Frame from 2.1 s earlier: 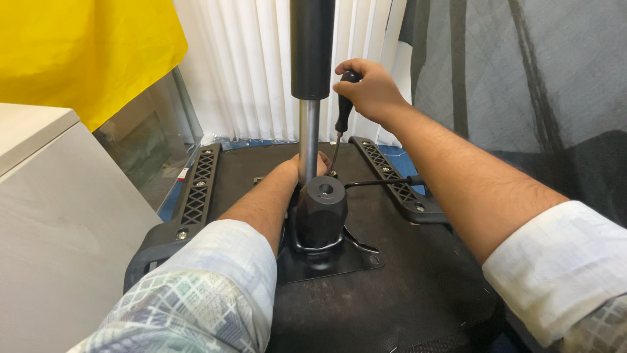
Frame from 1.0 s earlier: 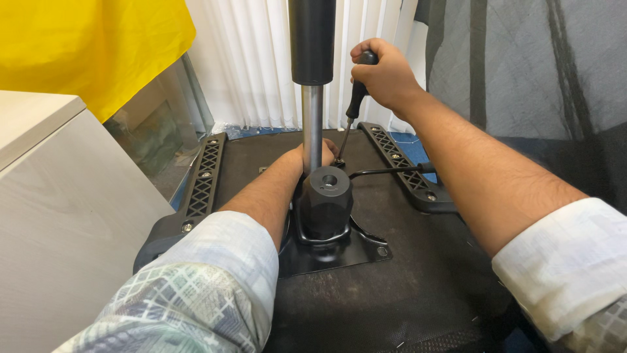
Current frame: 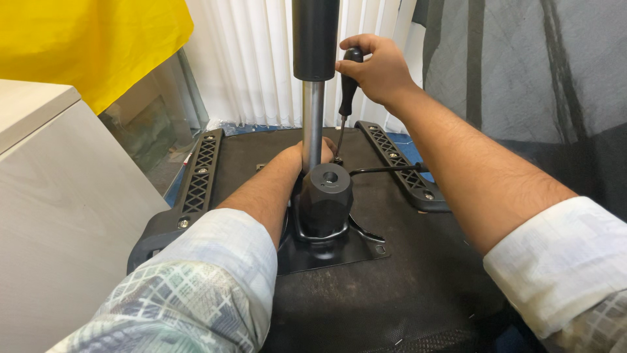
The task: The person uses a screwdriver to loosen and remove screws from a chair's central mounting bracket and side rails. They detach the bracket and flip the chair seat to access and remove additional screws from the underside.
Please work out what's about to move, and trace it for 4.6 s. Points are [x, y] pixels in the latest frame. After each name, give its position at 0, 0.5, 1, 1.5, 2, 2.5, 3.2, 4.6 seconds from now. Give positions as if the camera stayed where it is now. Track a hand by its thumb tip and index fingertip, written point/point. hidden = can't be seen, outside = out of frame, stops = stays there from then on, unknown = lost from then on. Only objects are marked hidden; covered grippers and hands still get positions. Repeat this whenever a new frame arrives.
left hand: [330, 164]/[335, 151] [333, 166]/[335, 153] [333, 166]/[335, 152] [333, 165]/[336, 152] [333, 165]/[337, 153] [332, 165]/[338, 154] [332, 164]/[339, 154] [332, 145]/[348, 139]
right hand: [341, 66]/[343, 52] [338, 65]/[343, 57] [344, 62]/[344, 56] [348, 64]/[344, 61] [351, 62]/[353, 47] [345, 63]/[356, 42] [348, 66]/[348, 44] [352, 60]/[346, 53]

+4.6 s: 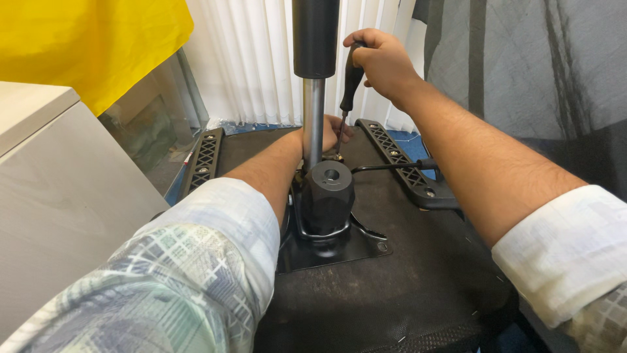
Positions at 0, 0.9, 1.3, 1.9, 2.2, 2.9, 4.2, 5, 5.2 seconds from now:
right hand: [353, 55]/[347, 48] [338, 58]/[340, 46] [341, 54]/[345, 45] [338, 53]/[342, 45] [344, 59]/[338, 37] [333, 55]/[328, 53] [339, 54]/[342, 51] [352, 56]/[353, 38] [353, 57]/[352, 45]

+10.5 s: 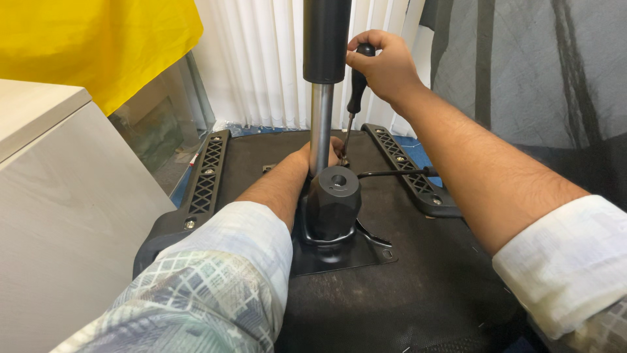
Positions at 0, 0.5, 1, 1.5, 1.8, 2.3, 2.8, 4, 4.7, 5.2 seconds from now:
right hand: [345, 57]/[349, 54] [352, 56]/[350, 49] [353, 52]/[349, 51] [358, 53]/[353, 51] [348, 59]/[350, 44] [344, 55]/[349, 49] [353, 56]/[351, 50] [355, 54]/[354, 45] [341, 54]/[343, 52] [351, 51]/[349, 50]

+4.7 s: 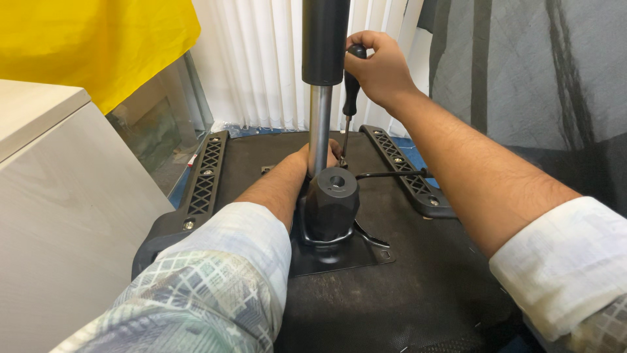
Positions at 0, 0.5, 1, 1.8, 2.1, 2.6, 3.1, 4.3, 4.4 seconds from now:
right hand: [341, 57]/[343, 55] [350, 54]/[348, 52] [363, 54]/[356, 50] [351, 54]/[356, 49] [361, 53]/[350, 46] [358, 53]/[357, 39] [351, 59]/[351, 45] [350, 60]/[352, 39] [359, 54]/[356, 40]

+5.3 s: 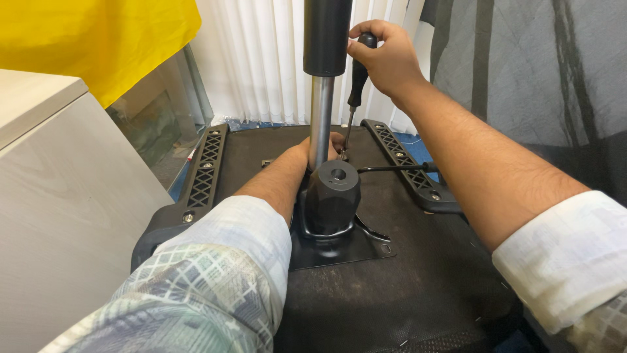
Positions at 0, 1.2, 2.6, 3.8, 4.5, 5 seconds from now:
left hand: [341, 167]/[347, 149] [338, 165]/[343, 150] [341, 162]/[343, 150] [348, 141]/[352, 134] [326, 148]/[344, 130] [345, 136]/[347, 133]
right hand: [349, 46]/[352, 41] [356, 52]/[365, 32] [359, 56]/[362, 34] [349, 40]/[355, 38] [355, 47]/[356, 36] [347, 45]/[350, 35]

